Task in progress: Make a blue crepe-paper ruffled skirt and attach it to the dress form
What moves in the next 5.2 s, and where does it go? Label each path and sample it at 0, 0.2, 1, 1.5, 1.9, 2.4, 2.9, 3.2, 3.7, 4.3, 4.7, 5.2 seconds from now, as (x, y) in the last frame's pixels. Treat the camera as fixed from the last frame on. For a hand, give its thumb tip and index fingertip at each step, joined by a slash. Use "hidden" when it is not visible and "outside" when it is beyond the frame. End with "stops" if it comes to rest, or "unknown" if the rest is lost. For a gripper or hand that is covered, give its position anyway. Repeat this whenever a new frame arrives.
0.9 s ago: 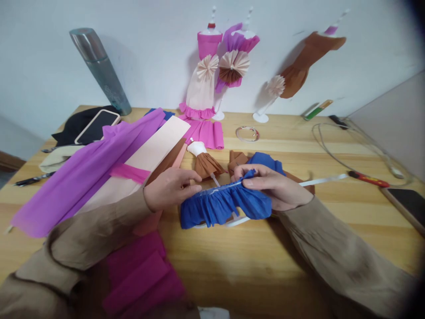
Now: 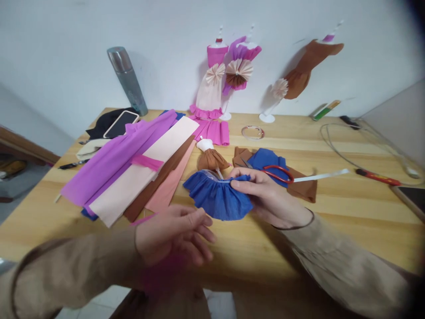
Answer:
blue crepe-paper ruffled skirt: (218, 197) (215, 206) (216, 210) (217, 206) (217, 217) (216, 210) (217, 207) (217, 207) (216, 204) stops
left hand: (212, 207)/(213, 225) (221, 221)/(224, 221) (230, 228)/(221, 222) (224, 226)/(220, 223) (217, 229)/(215, 225) (233, 231)/(227, 226) (218, 219)/(221, 217) (204, 201)/(211, 208) (224, 218)/(217, 226) (229, 225)/(221, 220) (210, 207)/(208, 212) (218, 213)/(208, 204)
right hand: (227, 184)/(230, 183) (225, 197)/(227, 196) (227, 202)/(228, 199) (242, 196)/(226, 205) (228, 195)/(229, 214) (218, 203)/(229, 204) (219, 198)/(231, 202) (221, 201)/(231, 202) (224, 197)/(233, 210) (219, 194)/(230, 201) (217, 198)/(227, 200) (216, 199)/(227, 200)

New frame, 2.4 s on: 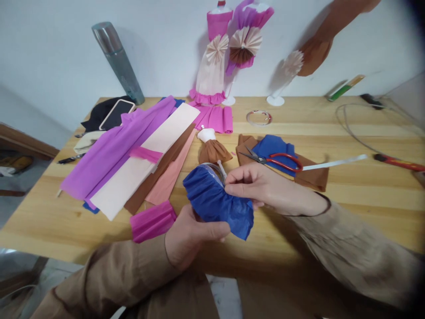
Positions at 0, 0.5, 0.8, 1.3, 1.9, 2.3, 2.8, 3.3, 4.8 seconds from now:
left hand: (235, 225)/(228, 219) (219, 213)/(222, 210) (203, 194)/(211, 200) (225, 212)/(218, 219) (230, 219)/(222, 213) (210, 200)/(209, 205) (219, 207)/(209, 196) (231, 223)/(220, 217) (202, 185)/(204, 192)
right hand: (219, 197)/(230, 196) (220, 191)/(233, 195) (221, 194)/(233, 195) (225, 190)/(235, 203) (220, 187)/(232, 193) (217, 190)/(229, 192) (216, 191)/(229, 192) (217, 190)/(229, 192) (215, 197)/(223, 194)

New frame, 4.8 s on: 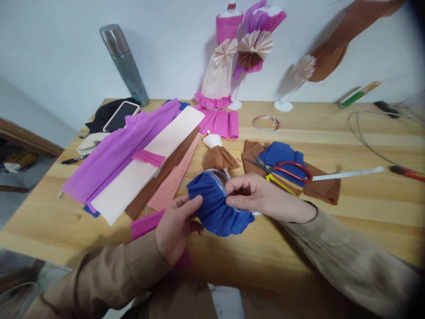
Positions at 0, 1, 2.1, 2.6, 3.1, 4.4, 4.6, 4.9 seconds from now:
blue crepe-paper ruffled skirt: (218, 206) (218, 207) (215, 207) (228, 216) (232, 218) (231, 221) (232, 217) (220, 217)
left hand: (207, 194)/(209, 201) (214, 206)/(216, 202) (182, 186)/(172, 209) (212, 178)/(209, 185) (224, 191)/(230, 194) (217, 195)/(214, 200) stops
right hand: (221, 207)/(229, 204) (223, 205)/(225, 196) (225, 208)/(223, 199) (250, 213)/(245, 210) (254, 215)/(243, 208) (254, 205)/(235, 201) (253, 198)/(231, 187) (256, 208)/(234, 201)

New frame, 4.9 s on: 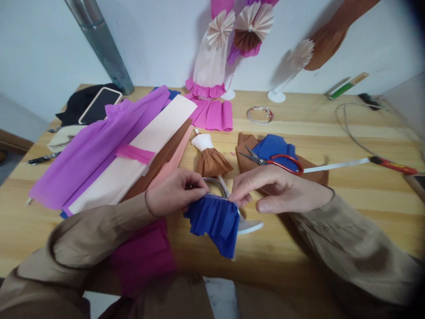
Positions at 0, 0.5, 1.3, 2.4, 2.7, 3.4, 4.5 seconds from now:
blue crepe-paper ruffled skirt: (215, 221) (208, 237) (210, 233) (233, 213) (229, 208) (229, 211) (225, 206)
left hand: (210, 194)/(206, 200) (207, 210)/(206, 214) (206, 210)/(203, 210) (211, 203)/(211, 186) (204, 181)/(206, 189) (197, 180)/(207, 176) (174, 186)/(190, 178)
right hand: (255, 211)/(230, 203) (225, 211)/(210, 211) (224, 175)/(223, 179) (236, 193)/(225, 186) (235, 191)/(226, 186) (240, 186)/(229, 181) (242, 181)/(230, 176)

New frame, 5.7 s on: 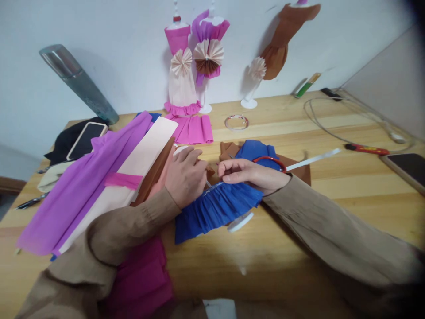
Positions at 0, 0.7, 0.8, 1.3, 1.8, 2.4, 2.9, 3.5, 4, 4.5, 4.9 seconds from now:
blue crepe-paper ruffled skirt: (216, 209) (209, 205) (209, 206) (207, 205) (208, 206) (201, 208) (200, 207) (208, 205) (209, 204) (210, 204) (205, 203)
left hand: (204, 170)/(206, 169) (202, 168)/(207, 168) (202, 168)/(206, 167) (199, 165)/(204, 166) (199, 166)/(203, 167) (197, 176)/(203, 171) (191, 179)/(203, 169) (199, 179)/(203, 163) (192, 181)/(204, 161) stops
right hand: (220, 181)/(221, 177) (215, 181)/(218, 178) (215, 184)/(217, 183) (227, 182)/(221, 173) (248, 201)/(251, 217) (253, 208)/(227, 203) (242, 206)/(224, 202) (227, 231)/(210, 234) (227, 232)/(213, 231) (231, 269)/(210, 233) (228, 262)/(224, 207)

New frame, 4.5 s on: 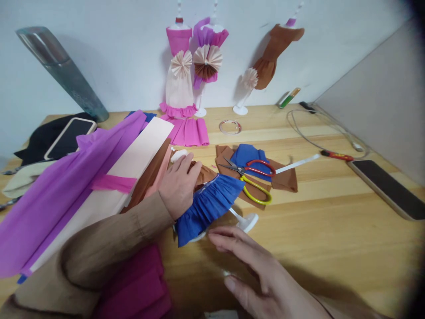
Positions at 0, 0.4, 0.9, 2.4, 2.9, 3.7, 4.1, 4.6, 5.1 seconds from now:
blue crepe-paper ruffled skirt: (209, 206) (205, 206) (203, 206) (201, 205) (201, 207) (203, 203) (198, 200) stops
left hand: (190, 180)/(200, 163) (192, 182)/(202, 164) (191, 181)/(202, 163) (201, 173)/(203, 165) (201, 172)/(204, 163) (205, 177)/(203, 162) (194, 163)/(200, 161) (193, 163)/(201, 161) (202, 173)/(206, 167)
right hand: (234, 273)/(213, 237) (230, 267)/(226, 210) (213, 235)/(214, 193) (206, 216)/(209, 185) (210, 203)/(210, 176) (216, 187)/(215, 171) (221, 185)/(220, 173) (216, 188)/(217, 165) (216, 186)/(219, 160)

